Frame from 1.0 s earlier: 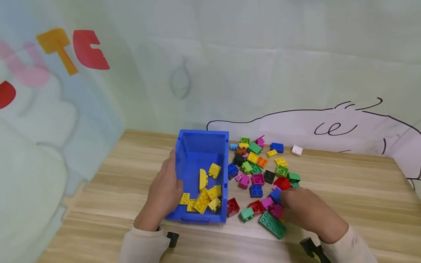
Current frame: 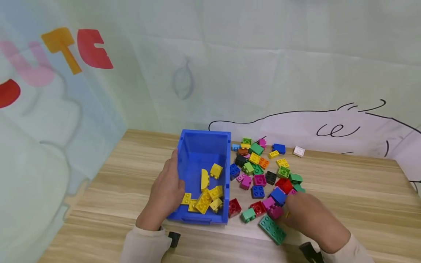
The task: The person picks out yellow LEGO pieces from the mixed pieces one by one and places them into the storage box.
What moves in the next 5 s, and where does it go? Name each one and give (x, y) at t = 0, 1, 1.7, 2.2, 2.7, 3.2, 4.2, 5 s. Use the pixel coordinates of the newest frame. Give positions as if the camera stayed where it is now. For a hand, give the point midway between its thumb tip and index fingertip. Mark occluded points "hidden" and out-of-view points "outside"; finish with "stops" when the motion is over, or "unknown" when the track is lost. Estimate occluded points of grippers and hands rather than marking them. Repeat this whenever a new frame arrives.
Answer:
small yellow LEGO piece: (287, 213) (214, 195) (216, 194) (216, 194) (216, 194) (216, 194) hidden hidden
yellow LEGO brick: (255, 159) (255, 159) (255, 159) (254, 158) (258, 159) (228, 169) hidden hidden
right hand: (275, 219) (201, 198) (253, 154) (241, 160) (247, 162) (220, 176) (220, 184) (272, 161)

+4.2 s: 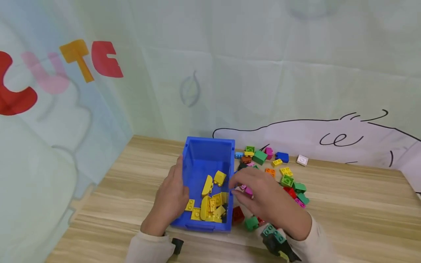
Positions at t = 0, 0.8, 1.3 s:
right hand: (224, 189) (275, 169) (275, 169)

